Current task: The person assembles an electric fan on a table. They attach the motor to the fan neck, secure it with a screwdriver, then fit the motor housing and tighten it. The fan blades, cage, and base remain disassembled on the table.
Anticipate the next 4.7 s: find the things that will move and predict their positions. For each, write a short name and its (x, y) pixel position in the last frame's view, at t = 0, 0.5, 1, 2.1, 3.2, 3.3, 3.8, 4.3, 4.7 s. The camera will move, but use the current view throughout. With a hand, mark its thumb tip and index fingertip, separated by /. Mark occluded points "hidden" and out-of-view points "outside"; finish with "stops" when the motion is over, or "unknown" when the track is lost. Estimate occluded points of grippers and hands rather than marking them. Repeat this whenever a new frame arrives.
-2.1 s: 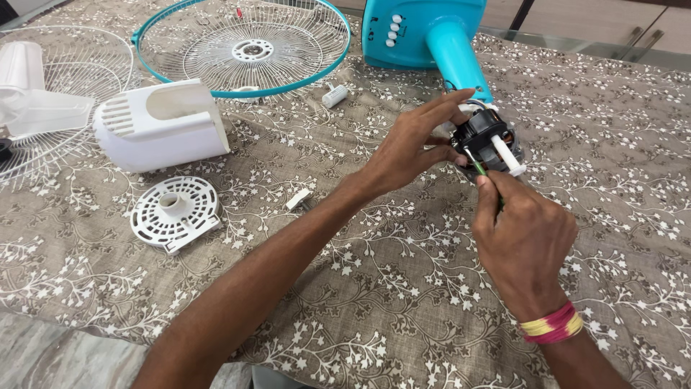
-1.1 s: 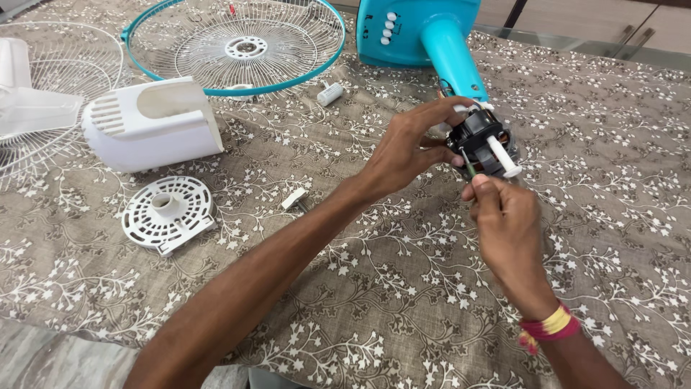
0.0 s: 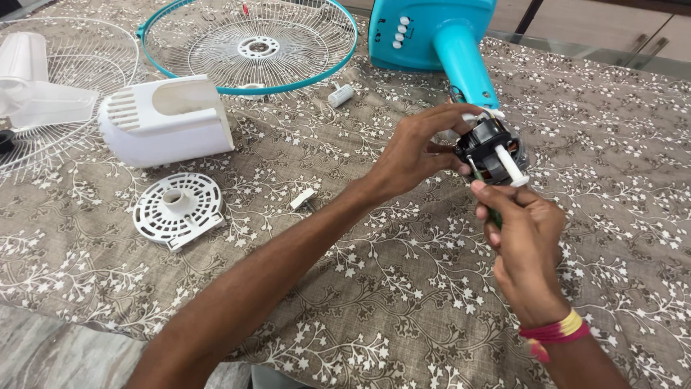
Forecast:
green-handled screwdriver: (484, 190) (467, 183) (463, 234) (418, 215) (535, 107) (513, 93) hidden hidden hidden
metal fan motor: (491, 150) (485, 152) (465, 171) (449, 176) (437, 162) (443, 159) (440, 158) (415, 151) (415, 150)
turquoise fan base with neck: (449, 37) (449, 37) (449, 37) (449, 37) (449, 37) (449, 37) (472, 18) (504, 23) (528, 36)
left hand: (460, 158)/(480, 121) (457, 168)/(472, 123) (424, 184)/(438, 151) (406, 206)/(451, 155) (414, 140)/(419, 124) (447, 147)/(431, 112) (431, 205)/(452, 125) (382, 175)/(437, 120) (381, 178)/(436, 119)
right hand: (480, 190)/(482, 194) (474, 191)/(479, 194) (451, 211)/(439, 227) (416, 220)/(424, 242) (503, 73)/(504, 87) (486, 64)/(487, 86) (453, 75)/(456, 84) (470, 81)/(472, 90) (482, 89)/(482, 98)

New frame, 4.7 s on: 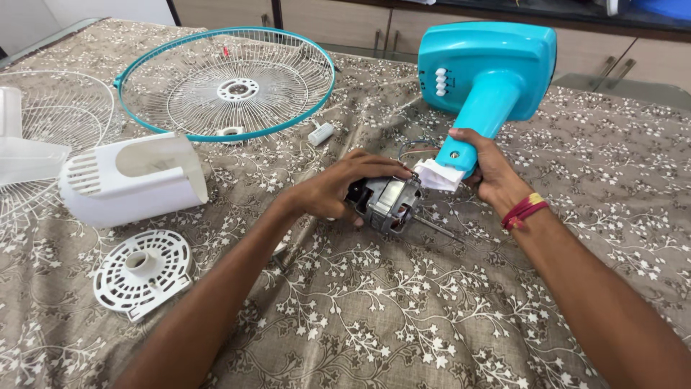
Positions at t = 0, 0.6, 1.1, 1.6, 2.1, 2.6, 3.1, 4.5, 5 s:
green-handled screwdriver: hidden hidden hidden hidden (433, 190) (442, 261) (443, 320) stops
turquoise fan base with neck: (493, 86) (494, 91) (500, 100) (484, 88) stops
left hand: (355, 233)/(407, 171) (359, 217)/(387, 162) (343, 174)/(368, 159) (331, 151)/(355, 166) (346, 166)/(360, 163) (351, 210)/(360, 161) (337, 235)/(364, 168) (340, 237)/(359, 161) (339, 239)/(360, 162)
right hand: (455, 131)/(457, 138) (457, 133)/(458, 143) (471, 136)/(465, 167) (475, 175)/(496, 197) (420, 201)/(428, 201) (450, 277)/(430, 261) (412, 236)/(401, 221) (418, 205)/(418, 197) (416, 204)/(421, 200)

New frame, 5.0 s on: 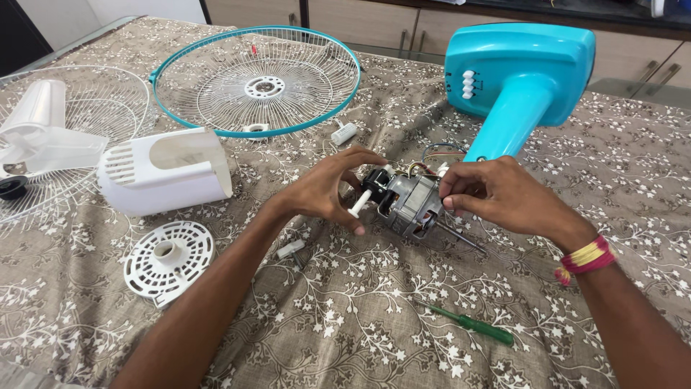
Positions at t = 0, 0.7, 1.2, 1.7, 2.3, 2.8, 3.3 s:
turquoise fan base with neck: (525, 90) (525, 90) (525, 90) (525, 90) (525, 90) (525, 90) (522, 107)
left hand: (364, 235)/(387, 160) (362, 209)/(357, 177) (348, 218)/(358, 196) (372, 236)/(353, 192) (358, 228)/(379, 166) (343, 225)/(353, 168) (387, 239)/(362, 191)
right hand: (443, 204)/(447, 200) (437, 204)/(447, 203) (436, 204)/(446, 202) (438, 199)/(444, 198) (441, 191)/(439, 185) (494, 173)/(468, 157) (497, 180)/(471, 147)

